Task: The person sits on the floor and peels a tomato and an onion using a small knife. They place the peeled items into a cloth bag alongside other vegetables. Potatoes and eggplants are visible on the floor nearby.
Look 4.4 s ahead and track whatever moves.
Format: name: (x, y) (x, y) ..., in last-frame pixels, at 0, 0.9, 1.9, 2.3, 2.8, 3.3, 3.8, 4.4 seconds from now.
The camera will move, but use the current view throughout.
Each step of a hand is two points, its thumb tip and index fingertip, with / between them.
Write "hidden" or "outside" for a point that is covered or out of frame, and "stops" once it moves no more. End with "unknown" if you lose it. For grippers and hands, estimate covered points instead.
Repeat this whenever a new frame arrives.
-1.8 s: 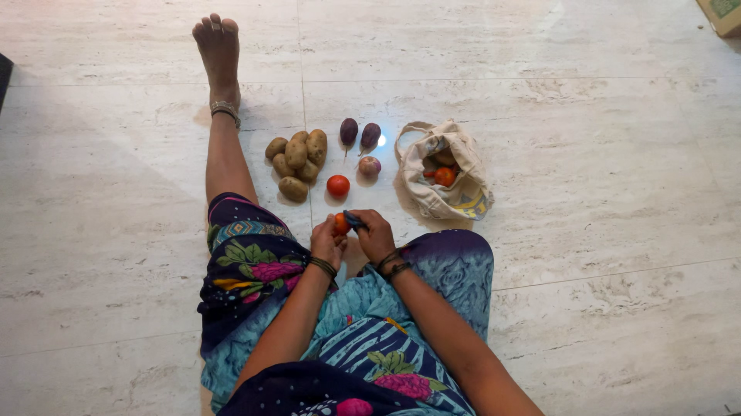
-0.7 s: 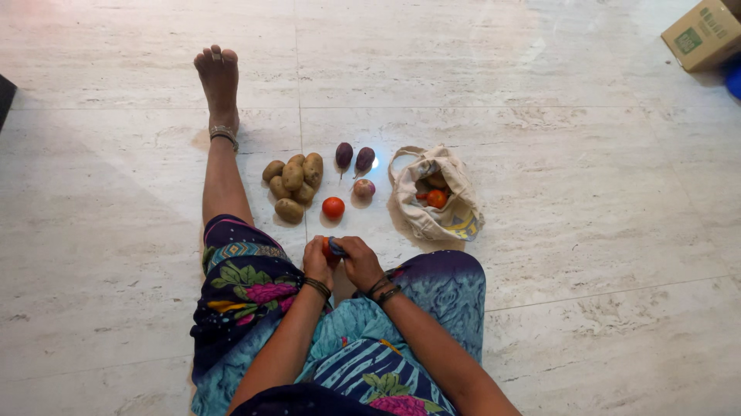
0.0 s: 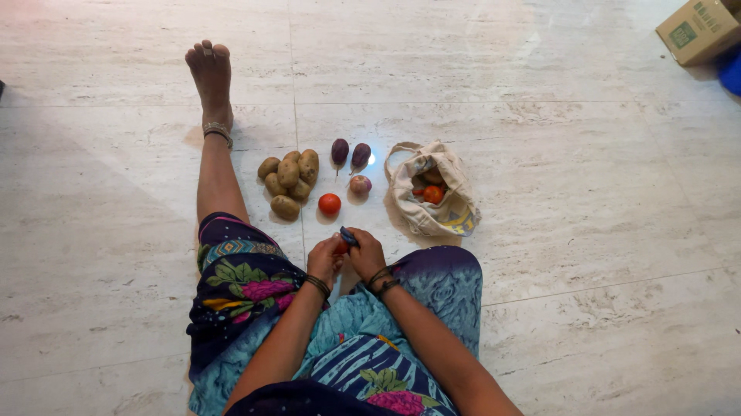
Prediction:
red tomato: (342, 246) (328, 237) (330, 244) (331, 232) (329, 231) (333, 233) stops
small dark blue cloth: (348, 237) (341, 240) (329, 235) (340, 231) (340, 230) (343, 231) stops
left hand: (336, 235)/(342, 240) (326, 232)/(323, 227) (318, 227)/(334, 232) (316, 226)/(332, 230) (311, 226)/(332, 228) (316, 229)/(338, 232) stops

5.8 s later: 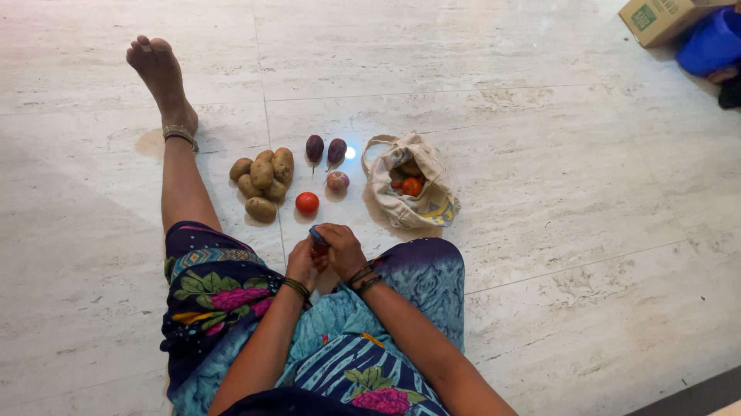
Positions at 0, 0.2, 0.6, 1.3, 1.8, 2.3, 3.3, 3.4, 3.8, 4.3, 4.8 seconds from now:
small dark blue cloth: (317, 237) (320, 234) (321, 237) (321, 233) (337, 228) (331, 230) (333, 223) (339, 224) (329, 229) (324, 231) (331, 230)
right hand: (334, 245)/(318, 228) (334, 242)/(320, 227) (335, 243)/(319, 227) (336, 242)/(321, 225) (342, 237)/(334, 219) (331, 236)/(332, 224) (341, 225)/(341, 212) (349, 226)/(350, 210) (327, 237)/(327, 227) (332, 238)/(325, 222) (336, 239)/(330, 225)

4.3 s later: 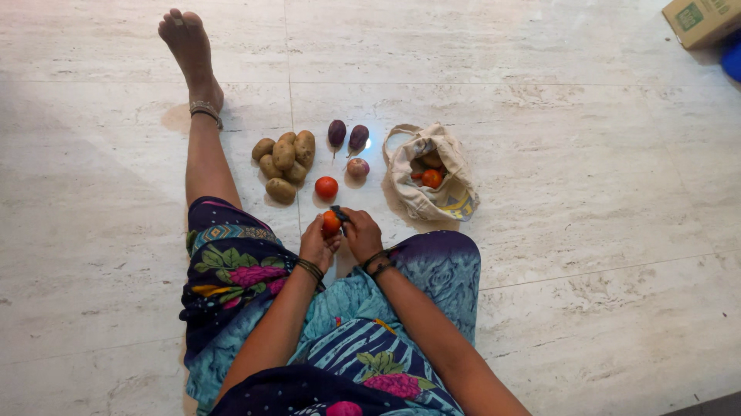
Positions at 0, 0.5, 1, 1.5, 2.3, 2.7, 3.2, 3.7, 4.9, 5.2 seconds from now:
left hand: (318, 215)/(329, 218) (321, 216)/(331, 220) (312, 218)/(329, 218) (321, 222)/(332, 223) (338, 231)/(333, 220) (331, 229)/(323, 219) (332, 224)/(324, 215) (333, 225)/(325, 215) stops
right hand: (348, 223)/(343, 207) (352, 224)/(346, 210) (358, 222)/(355, 203) (355, 218)/(360, 202) (351, 223)/(345, 209) (346, 227)/(337, 211) (347, 225)/(342, 210) stops

